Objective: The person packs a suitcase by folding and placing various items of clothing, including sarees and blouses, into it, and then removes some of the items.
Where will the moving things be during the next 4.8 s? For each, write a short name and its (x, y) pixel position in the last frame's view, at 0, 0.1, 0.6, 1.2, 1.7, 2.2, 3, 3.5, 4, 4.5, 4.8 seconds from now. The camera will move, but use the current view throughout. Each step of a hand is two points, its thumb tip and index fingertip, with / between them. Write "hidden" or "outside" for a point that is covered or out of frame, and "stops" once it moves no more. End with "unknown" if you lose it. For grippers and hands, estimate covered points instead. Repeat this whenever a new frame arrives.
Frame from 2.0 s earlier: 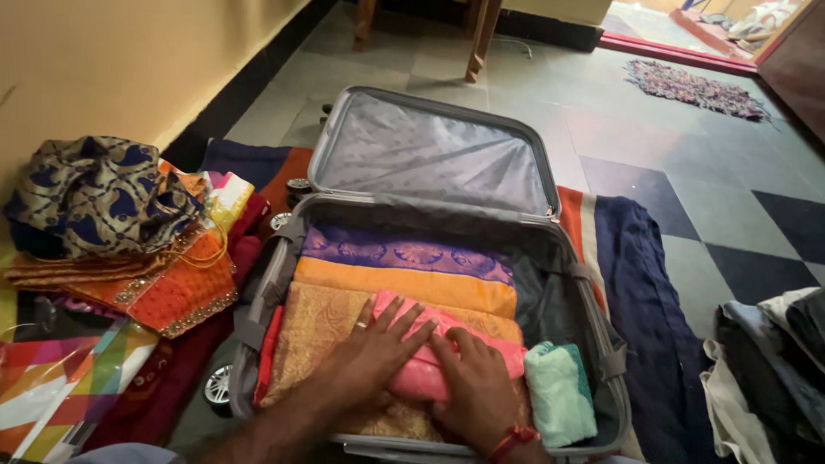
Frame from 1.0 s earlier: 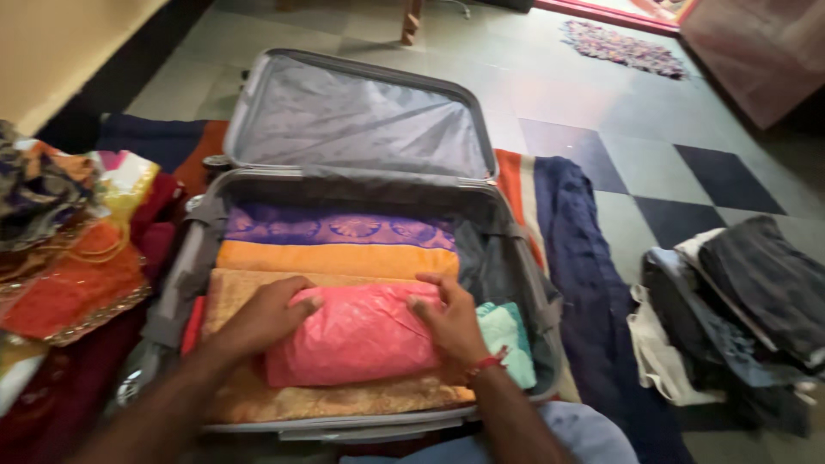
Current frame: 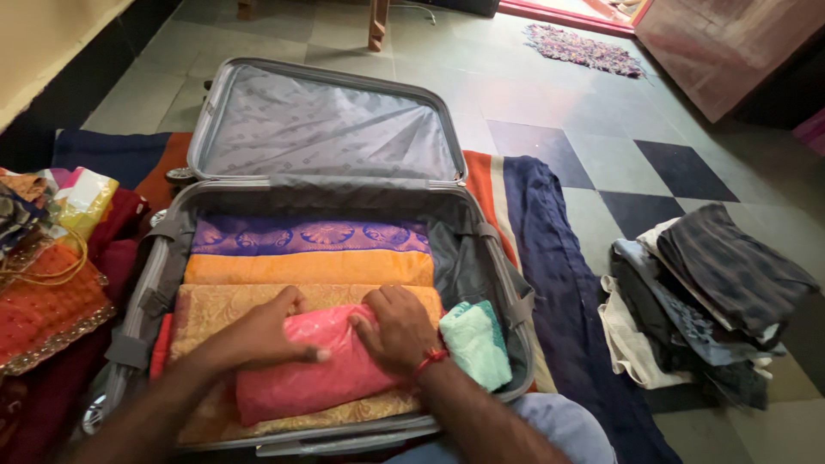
pink plastic packet: (322, 363) (320, 366) (301, 361) (307, 397) (307, 375) (242, 330) outside outside stops
mint green patterned towel: (477, 344) (477, 344) (477, 344) (477, 344) (477, 344) (477, 344) (477, 344) (477, 344) (467, 360) (402, 286) (317, 334)
left hand: (322, 356)/(306, 317) (323, 361)/(318, 312) (309, 344)/(308, 305) (309, 353)/(308, 309) (323, 364)/(331, 330) (292, 291)/(297, 272) outside (283, 360)/(296, 318) (321, 413)/(340, 358) (311, 357)/(313, 337) (270, 298)/(266, 280)
right hand: (353, 321)/(366, 308) (357, 315)/(369, 305) (369, 319)/(398, 265) (388, 314)/(392, 299) (398, 302)/(399, 290) (426, 290)/(409, 282) (397, 300)/(385, 297) (379, 323)/(378, 309) (469, 329)/(449, 308) (437, 314)/(438, 303) (359, 363)/(362, 328)

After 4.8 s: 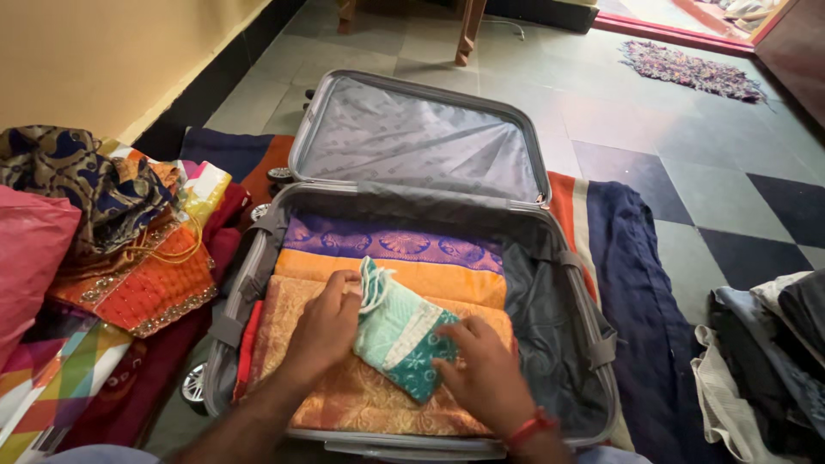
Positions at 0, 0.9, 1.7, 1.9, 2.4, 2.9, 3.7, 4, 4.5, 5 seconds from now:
mint green patterned towel: (402, 333) (410, 327) (406, 332) (406, 348) (401, 345) (417, 322) (414, 350) (412, 349) (418, 331) (418, 337)
left hand: (361, 294)/(358, 277) (342, 331)/(349, 320) (330, 394)/(340, 350) (335, 398)/(344, 358) (353, 403)/(362, 393) (330, 294)/(339, 289) (363, 339)/(367, 290) (351, 324)/(362, 302) (339, 240)/(348, 254) (354, 275)/(339, 225)
right hand: (436, 367)/(441, 333) (478, 329)/(482, 303) (566, 318)/(570, 301) (483, 368)/(472, 329) (477, 359)/(470, 344) (505, 327)/(501, 312) (466, 340)/(462, 313) (473, 350)/(467, 300) (515, 299)/(524, 286) (512, 305)/(511, 296)

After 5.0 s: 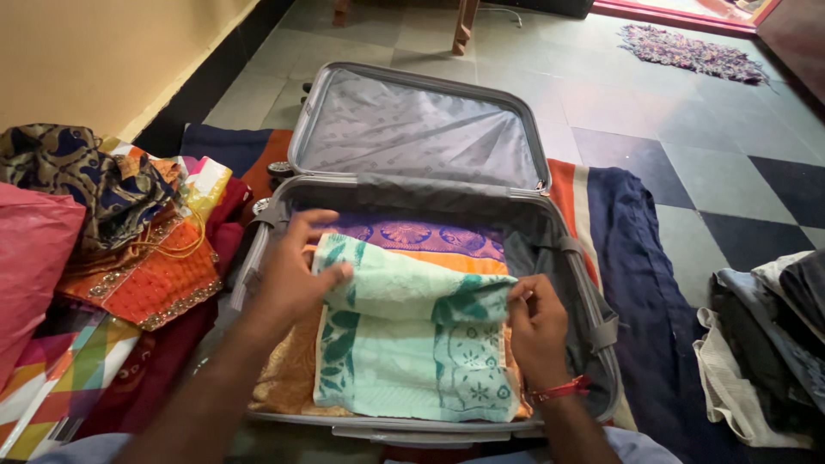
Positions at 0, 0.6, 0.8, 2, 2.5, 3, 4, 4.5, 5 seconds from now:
mint green patterned towel: (415, 329) (402, 326) (423, 327) (411, 316) (356, 277) outside (21, 177) stops
gold brocade saree with red border: (290, 367) (290, 367) (290, 367) (290, 367) (290, 367) (290, 367) (290, 367) (366, 347) (355, 362)
left hand: (350, 268)/(333, 217) (363, 358)/(402, 306) (391, 342)/(409, 287) (426, 343)/(406, 266) (344, 261)/(333, 229) outside (313, 329)/(331, 286) (311, 322)/(326, 287) (335, 365)/(349, 320)
right hand: (510, 294)/(509, 285) (451, 342)/(443, 313) (454, 322)/(441, 302) (409, 351)/(427, 289) (447, 323)/(436, 309) (438, 323)/(429, 309) (492, 313)/(494, 296) (461, 344)/(474, 286) (470, 358)/(467, 322)

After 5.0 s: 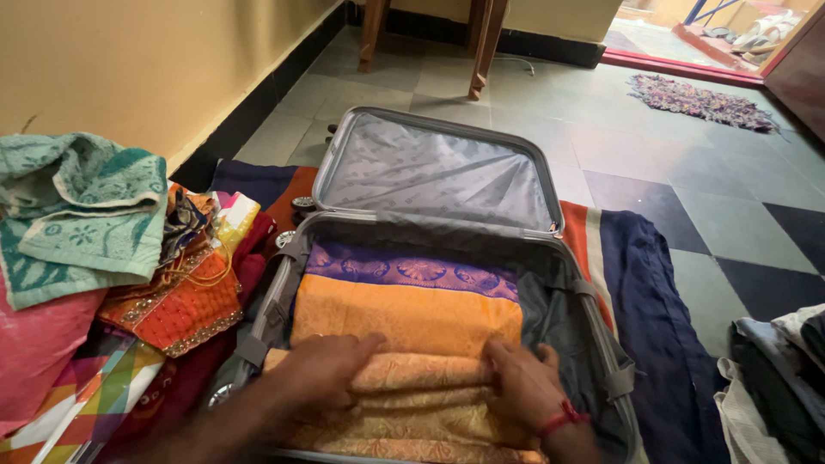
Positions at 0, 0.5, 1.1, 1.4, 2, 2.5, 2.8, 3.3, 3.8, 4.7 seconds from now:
gold brocade saree with red border: (406, 400) (409, 318) (407, 367) (425, 369) (413, 384) (414, 385) (418, 385) (418, 379) (422, 379) (413, 380)
left hand: (356, 399)/(371, 353) (365, 330)/(371, 314) (356, 359)/(374, 319) (355, 351)/(375, 294) (350, 362)/(366, 345) (339, 358)/(357, 336) (335, 345)/(353, 325) (345, 337)/(353, 317) (343, 329)/(353, 297) (362, 344)/(379, 304)
right hand: (489, 397)/(486, 359) (538, 352)/(536, 322) (504, 361)/(504, 335) (506, 362)/(503, 313) (508, 368)/(499, 333) (517, 360)/(508, 337) (528, 357)/(518, 330) (531, 335)/(536, 323) (531, 334)/(536, 322) (470, 365)/(472, 314)

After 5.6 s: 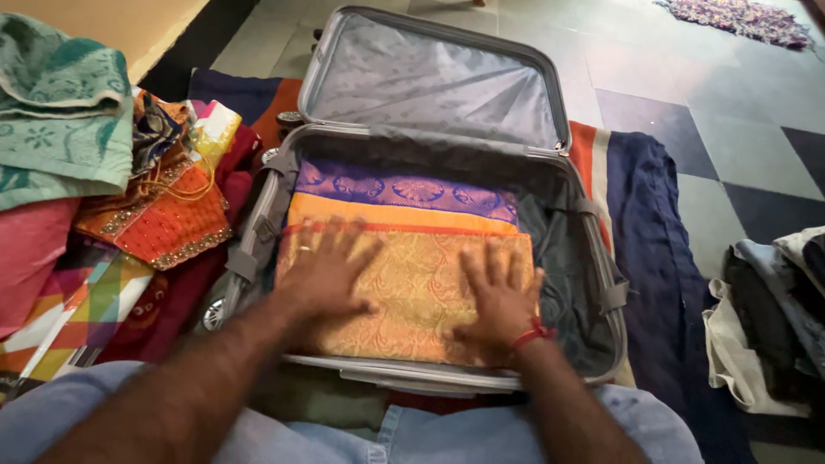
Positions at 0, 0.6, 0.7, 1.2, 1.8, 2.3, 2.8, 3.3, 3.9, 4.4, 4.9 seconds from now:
gold brocade saree with red border: (410, 294) (414, 301) (415, 304) (415, 306) (424, 261) (73, 82) (70, 181) (56, 179) (145, 216) stops
orange saree with purple border: (404, 200) (404, 200) (404, 200) (404, 200) (404, 200) (404, 200) (404, 200) (404, 200) (404, 200) (404, 200) (476, 198)
left hand: (373, 312)/(381, 243) (368, 279)/(362, 226) (380, 279)/(377, 229) (408, 284)/(418, 261) (400, 260)/(424, 218) (34, 40)/outside (55, 158)/(25, 108) (132, 160)/(88, 100) (298, 222)/(298, 197) (396, 262)/(423, 224) (408, 239)/(422, 214)
right hand: (448, 337)/(463, 250) (525, 280)/(546, 265) (529, 284)/(538, 270) (567, 280)/(562, 275) (594, 259)/(589, 256) (551, 262)/(549, 259) (529, 273)/(525, 267) (507, 279)/(503, 273) (501, 282)/(498, 275) stops

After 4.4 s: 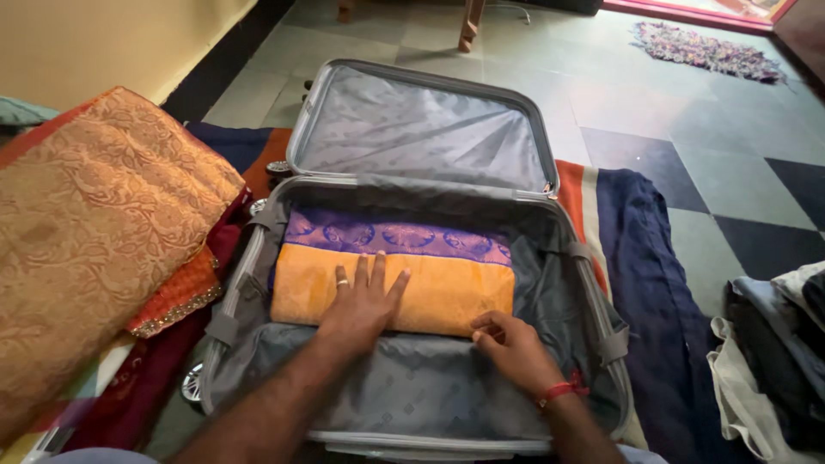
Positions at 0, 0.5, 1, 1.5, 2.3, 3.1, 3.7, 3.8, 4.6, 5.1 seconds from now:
orange saree with purple border: (393, 277) (403, 265) (441, 243) (479, 242) (388, 298) (388, 281) (382, 295) (376, 294) (442, 309) (426, 306)
left hand: (377, 309)/(404, 268) (389, 285)/(403, 258) (405, 243)/(420, 229) (401, 300)/(397, 248) (378, 287)/(334, 248) (289, 257)/(293, 213) (302, 283)/(299, 236) (313, 282)/(304, 230) (394, 370)/(412, 318) (425, 355)/(430, 306)
right hand: (479, 336)/(476, 327) (480, 332)/(478, 322) (480, 317)/(486, 295) (504, 290)/(541, 240) (382, 325)/(403, 263) (504, 309)/(512, 272) (420, 318)/(444, 262) (459, 313)/(466, 266) (625, 326)/(641, 288) (567, 333)/(603, 277)

